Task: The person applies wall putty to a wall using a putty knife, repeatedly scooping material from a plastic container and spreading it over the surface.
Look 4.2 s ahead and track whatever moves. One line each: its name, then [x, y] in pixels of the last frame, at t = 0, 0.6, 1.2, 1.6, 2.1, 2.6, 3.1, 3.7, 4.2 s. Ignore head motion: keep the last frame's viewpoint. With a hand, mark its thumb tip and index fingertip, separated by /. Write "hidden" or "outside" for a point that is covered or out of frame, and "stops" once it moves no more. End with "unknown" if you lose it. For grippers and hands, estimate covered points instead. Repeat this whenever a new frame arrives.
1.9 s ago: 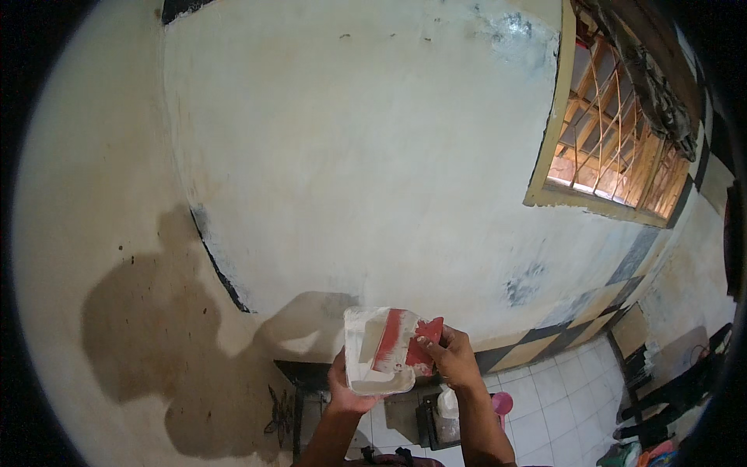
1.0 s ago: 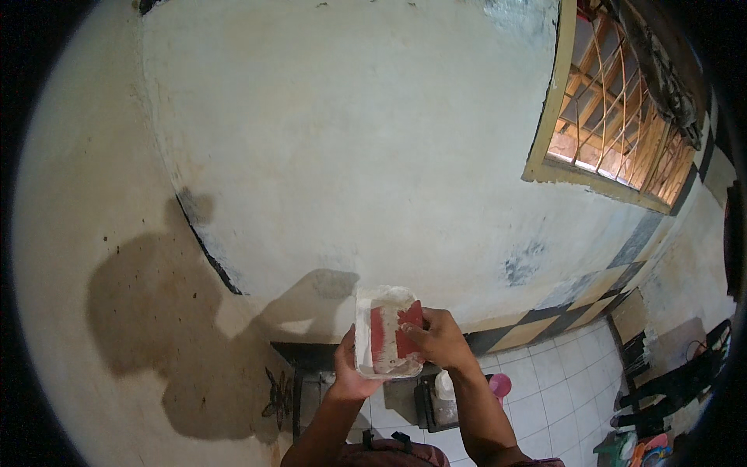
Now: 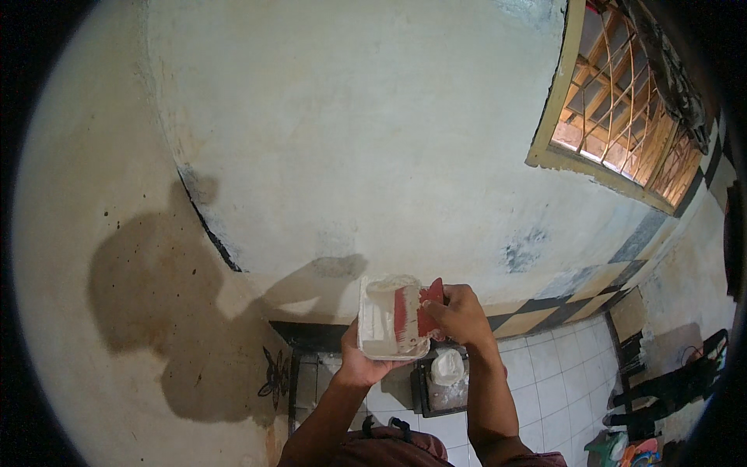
white plastic putty container: [385, 318] [392, 323] [393, 324] [396, 325] [396, 328] [392, 325] [386, 324] [390, 324] [395, 332]
red putty knife: [417, 312] [403, 312] [398, 311] [402, 318] [400, 317] [400, 317] [407, 320] [404, 318] [399, 312]
right hand: [429, 304]/[429, 305] [413, 307]/[414, 308] [413, 303]/[410, 303] [415, 309]/[413, 312] [409, 311]/[404, 311] [409, 312]/[405, 317] [416, 312]/[412, 315] [413, 311]/[409, 313] [408, 305]/[402, 307]

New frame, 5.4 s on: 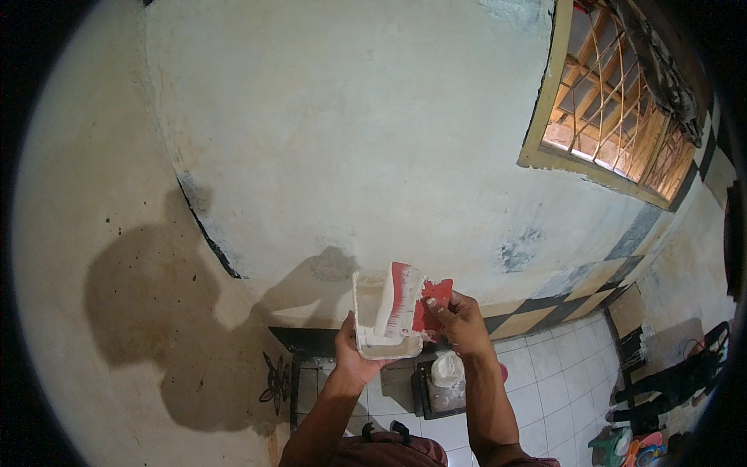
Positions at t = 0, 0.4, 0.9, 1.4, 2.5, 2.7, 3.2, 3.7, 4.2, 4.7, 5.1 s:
white plastic putty container: [381, 321] [383, 322] [385, 321] [379, 309] [346, 309] [349, 308] [344, 312] [329, 310] [284, 318] [284, 317] [311, 313]
red putty knife: [414, 304] [416, 303] [415, 299] [434, 232] outside outside [421, 5] outside outside outside outside
left hand: [351, 312]/[383, 304] [354, 311]/[385, 303] [351, 309]/[386, 302] [344, 305]/[376, 296] [316, 307]/[345, 295] [317, 306]/[344, 293] [313, 312]/[340, 301] [299, 312]/[328, 299] [255, 321]/[282, 303] [254, 321]/[280, 305] [279, 316]/[307, 300]
right hand: [430, 300]/[425, 304] [433, 297]/[427, 301] [435, 296]/[430, 301] [450, 244]/[446, 244] outside outside [411, 30]/[424, 14] outside outside outside outside

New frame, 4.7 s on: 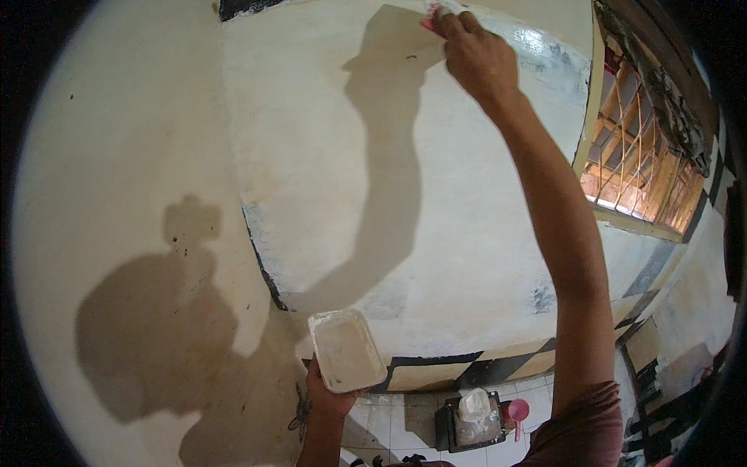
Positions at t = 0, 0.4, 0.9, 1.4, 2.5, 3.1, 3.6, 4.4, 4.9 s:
white plastic putty container: [347, 350] [372, 347] [376, 349] [377, 351] [384, 351] [386, 351] [395, 346] [416, 338] [395, 334]
red putty knife: [438, 19] [458, 61] [486, 27] [482, 44] [484, 57] [411, 37] [566, 74] [505, 29] [485, 26]
left hand: [316, 352]/[343, 338] [341, 348]/[369, 335] [348, 351]/[372, 337] [347, 354]/[372, 341] [354, 353]/[381, 338] [355, 353]/[382, 338] [364, 353]/[392, 337] [385, 340]/[411, 327] [362, 334]/[389, 323]
right hand: [443, 41]/[446, 30] [474, 70]/[464, 58] [496, 44]/[489, 28] [509, 59]/[490, 38] [505, 74]/[483, 57] [447, 54]/[417, 38] [581, 99]/[575, 76] [533, 45]/[519, 31] [514, 45]/[488, 30]

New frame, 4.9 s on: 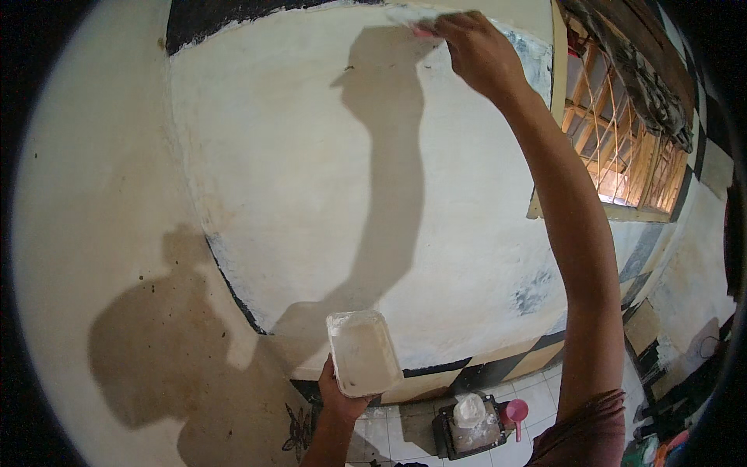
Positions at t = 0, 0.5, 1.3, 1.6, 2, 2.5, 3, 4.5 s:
white plastic putty container: [364, 354] [355, 361] [349, 363] [349, 362] [351, 369] [336, 375] [345, 371] [364, 368]
red putty knife: [420, 23] [376, 46] [400, 37] [397, 77] [378, 42] [343, 52] [445, 47] [468, 59]
left hand: [331, 356]/[358, 342] [324, 362]/[349, 348] [318, 367]/[342, 351] [319, 368]/[342, 353] [320, 371]/[344, 356] [306, 378]/[329, 361] [316, 378]/[338, 362] [334, 371]/[359, 357]
right hand: [454, 39]/[423, 27] [401, 55]/[379, 47] [429, 58]/[404, 32] [421, 102]/[402, 73] [406, 63]/[380, 46] [367, 68]/[346, 58] [466, 63]/[448, 47] [491, 83]/[478, 69]

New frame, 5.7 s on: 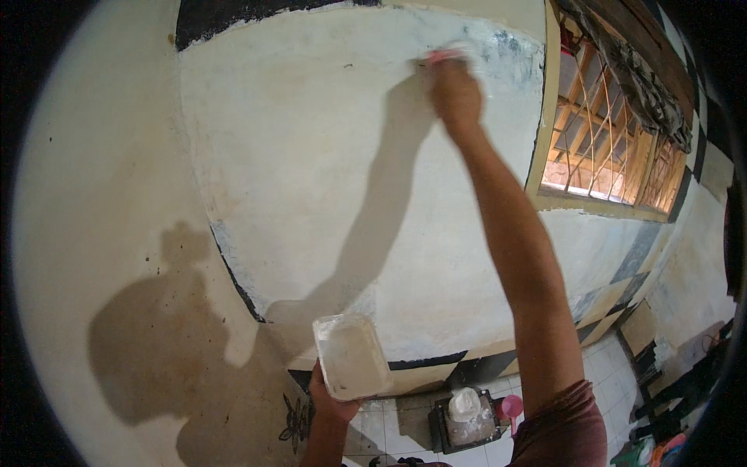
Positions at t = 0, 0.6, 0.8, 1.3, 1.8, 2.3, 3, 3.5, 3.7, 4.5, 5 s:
white plastic putty container: [351, 357] [347, 356] [352, 355] [371, 354] [374, 353] [379, 351] [391, 358] [382, 357] [384, 355] stops
red putty knife: [444, 57] [443, 109] [445, 203] [412, 322] [406, 350] [409, 352] [400, 349] [408, 335] [410, 334] [425, 315] [422, 316]
left hand: [322, 359]/[346, 346] [315, 358]/[338, 345] [322, 355]/[346, 342] [339, 351]/[367, 340] [346, 350]/[369, 339] [346, 346]/[372, 338] [362, 345]/[388, 340] [357, 346]/[384, 334] [357, 346]/[383, 333] [353, 344]/[383, 335] [351, 344]/[378, 334]
right hand: [440, 78]/[439, 66] [460, 133]/[442, 109] [462, 221]/[452, 199] [432, 318]/[429, 322] [419, 339]/[416, 340] [420, 342]/[415, 344] [405, 344]/[400, 345] [424, 327]/[419, 332] [424, 327]/[420, 331] [442, 314]/[433, 314] [437, 315]/[430, 318]

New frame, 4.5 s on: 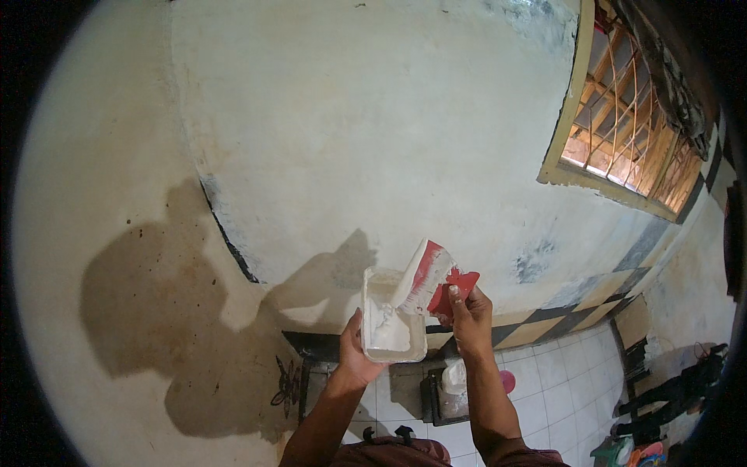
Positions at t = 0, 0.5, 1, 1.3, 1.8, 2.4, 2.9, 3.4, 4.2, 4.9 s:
white plastic putty container: [393, 320] [389, 320] [374, 312] [357, 293] [319, 309] [292, 318] [303, 312] [307, 309] [294, 312] [255, 328]
red putty knife: [435, 284] [431, 285] [409, 299] [414, 237] outside [330, 12] outside outside outside outside
left hand: [355, 310]/[387, 302] [353, 310]/[382, 301] [339, 306]/[371, 297] [319, 293]/[356, 281] [280, 306]/[317, 292] [256, 315]/[288, 301] [269, 311]/[301, 296] [273, 309]/[305, 293] [260, 315]/[290, 299] [246, 352]/[258, 314]
right hand: [455, 285]/[444, 284] [448, 285]/[440, 287] [427, 297]/[420, 299] [426, 249]/[421, 248] outside [331, 25]/[338, 7] [398, 0]/outside outside outside [208, 10]/outside

